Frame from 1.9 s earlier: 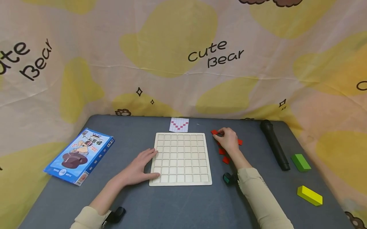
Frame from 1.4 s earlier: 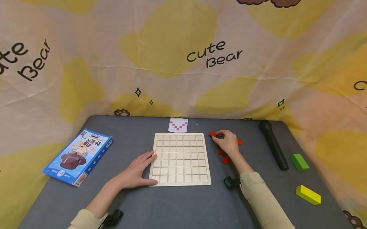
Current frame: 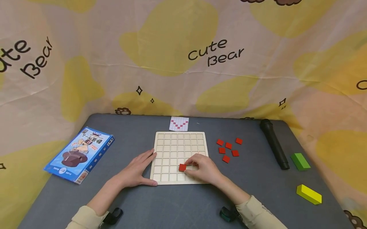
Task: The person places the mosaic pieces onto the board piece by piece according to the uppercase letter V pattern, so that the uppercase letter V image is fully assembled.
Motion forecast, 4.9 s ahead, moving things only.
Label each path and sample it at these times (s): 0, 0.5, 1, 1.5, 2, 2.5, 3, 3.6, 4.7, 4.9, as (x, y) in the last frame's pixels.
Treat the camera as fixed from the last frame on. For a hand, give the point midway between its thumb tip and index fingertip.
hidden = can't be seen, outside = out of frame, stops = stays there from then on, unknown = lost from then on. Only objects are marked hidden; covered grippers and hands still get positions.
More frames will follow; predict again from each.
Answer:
red square mosaic tile: (222, 151) (222, 151) (222, 151) (221, 150) (219, 150) (217, 152) (209, 152) (184, 159) (173, 162) (173, 162)
right hand: (183, 169) (182, 169) (198, 158) (222, 151) (220, 151) (218, 153) (209, 155) (184, 161) (174, 162) (179, 159)

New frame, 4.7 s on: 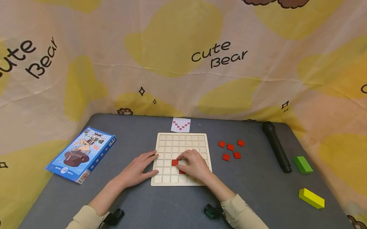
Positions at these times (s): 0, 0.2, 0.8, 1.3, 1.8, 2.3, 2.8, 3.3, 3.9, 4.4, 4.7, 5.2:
red square mosaic tile: (222, 144) (222, 144) (222, 144) (222, 144) (218, 143) (202, 147) (184, 152) (170, 155) (168, 156) stops
right hand: (175, 164) (181, 161) (212, 147) (222, 145) (218, 145) (201, 148) (183, 154) (169, 155) (168, 157) (182, 155) (196, 157) (220, 157)

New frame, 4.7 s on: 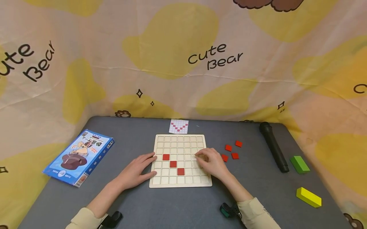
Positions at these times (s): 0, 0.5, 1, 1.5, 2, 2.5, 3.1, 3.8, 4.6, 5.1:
red square mosaic tile: (225, 158) (224, 158) (224, 158) (223, 157) (211, 155) (189, 154) (166, 153) (159, 151) stops
right hand: (194, 158) (218, 158) (226, 160) (224, 160) (211, 157) (189, 156) (166, 154) (160, 151) (179, 149) (208, 149)

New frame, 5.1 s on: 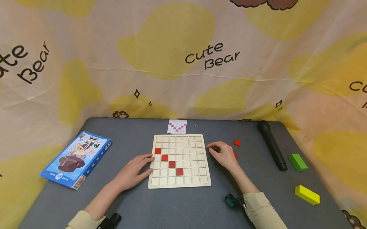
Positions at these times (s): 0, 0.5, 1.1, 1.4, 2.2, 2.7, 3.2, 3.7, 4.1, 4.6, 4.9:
red square mosaic tile: (227, 147) (226, 147) (224, 147) (216, 148) (189, 163) stops
red square mosaic tile: (236, 155) (236, 155) (236, 155) (236, 155) (236, 155) (236, 155) (236, 155) (233, 154) (232, 154) (227, 154) (214, 154)
right hand: (206, 149) (225, 148) (223, 149) (214, 150) (187, 164) (187, 164) (197, 157) (231, 155) (231, 155) (225, 154) (212, 155)

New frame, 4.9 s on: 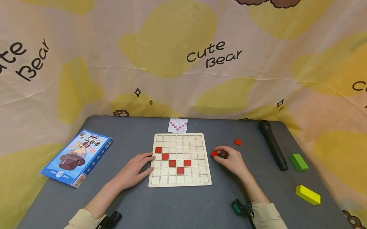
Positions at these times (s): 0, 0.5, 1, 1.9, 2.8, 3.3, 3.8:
red square mosaic tile: (214, 153) (199, 155) (194, 156) stops
red square mosaic tile: (237, 142) (237, 142) (237, 142) (237, 142) (234, 144) (214, 145) hidden
right hand: (213, 154) (197, 155) (193, 155) (231, 143) (233, 144) (212, 146) unknown

